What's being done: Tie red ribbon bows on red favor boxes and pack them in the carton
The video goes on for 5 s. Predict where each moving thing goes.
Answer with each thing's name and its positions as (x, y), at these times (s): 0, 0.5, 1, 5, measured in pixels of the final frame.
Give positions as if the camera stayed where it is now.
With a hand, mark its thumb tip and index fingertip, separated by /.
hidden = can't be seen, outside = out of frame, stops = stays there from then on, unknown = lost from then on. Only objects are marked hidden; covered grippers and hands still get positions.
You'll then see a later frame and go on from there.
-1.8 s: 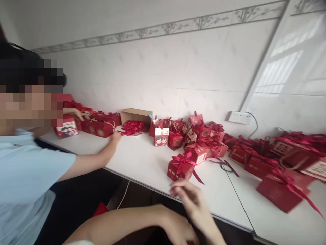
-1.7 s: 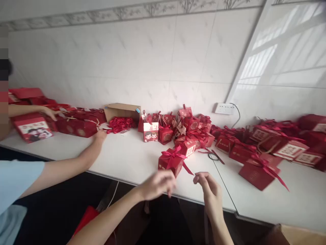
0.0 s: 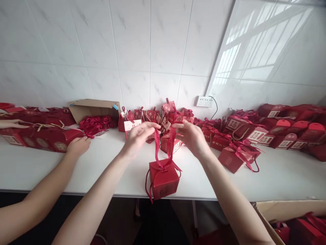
left hand: (153, 128)/(156, 128) (122, 129)/(119, 126) (158, 169)/(152, 174) unknown
right hand: (184, 120)/(177, 128) (214, 121)/(216, 138) (170, 166)/(178, 172) (190, 167)/(186, 175)

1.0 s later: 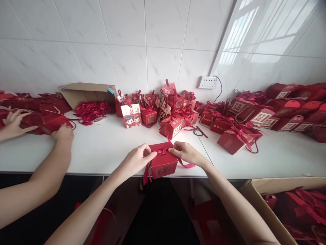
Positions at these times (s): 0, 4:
right hand: (168, 149)/(176, 155) (188, 150)/(185, 158)

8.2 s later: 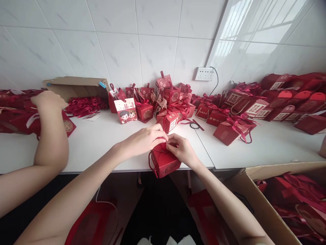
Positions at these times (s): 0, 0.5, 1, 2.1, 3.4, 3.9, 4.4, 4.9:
left hand: (163, 140)/(166, 143) (164, 137)/(164, 138) (165, 149)/(166, 150) (163, 145)/(166, 153) (154, 157)/(154, 161) (150, 155)/(148, 162) (158, 157)/(160, 156) (164, 157)/(167, 157)
right hand: (166, 146)/(165, 143) (165, 147)/(168, 144) (166, 145)/(170, 146) (169, 150)/(168, 151) (171, 152)/(178, 158) (175, 154)/(180, 159) (163, 144)/(166, 146) (148, 149)/(159, 149)

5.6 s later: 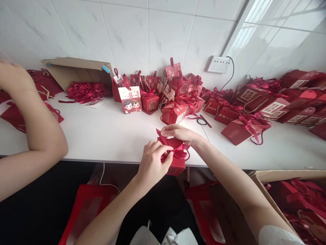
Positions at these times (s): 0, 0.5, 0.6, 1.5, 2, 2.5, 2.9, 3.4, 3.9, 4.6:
red favor box with ribbon: (174, 157) (174, 158) (174, 157) (170, 156) (169, 156) (170, 157) (169, 156) (169, 157) (177, 147) (178, 141)
left hand: (170, 151)/(173, 151) (171, 148)/(172, 149) (170, 148)/(172, 150) (162, 148)/(158, 147) (160, 149)/(150, 157) (159, 151)/(151, 157) (159, 141)/(159, 139) (163, 136)/(157, 141) (172, 162)/(168, 168) (177, 152)/(179, 160)
right hand: (159, 134)/(163, 138) (185, 144)/(185, 152) (184, 140)/(185, 145) (191, 141)/(192, 146) (183, 151)/(188, 160) (186, 149)/(190, 158) (181, 173)/(187, 147) (180, 162)/(180, 147) (187, 155)/(197, 140) (182, 152)/(192, 128)

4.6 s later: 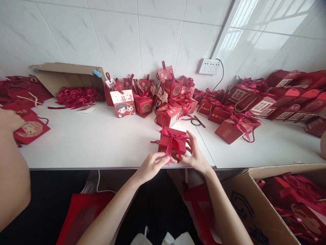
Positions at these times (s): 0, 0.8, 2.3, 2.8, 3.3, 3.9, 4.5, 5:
red favor box with ribbon: (172, 144) (176, 157) (294, 201) outside outside (314, 179) hidden hidden
left hand: (171, 155)/(174, 163) (166, 155)/(165, 156) (263, 204)/(271, 196) (256, 198)/(260, 192) (250, 194)/(260, 191) (249, 200)/(262, 196) (250, 206)/(267, 190) (155, 123)/(156, 114)
right hand: (176, 155)/(185, 130) (181, 173)/(192, 145) outside/(319, 212) unknown

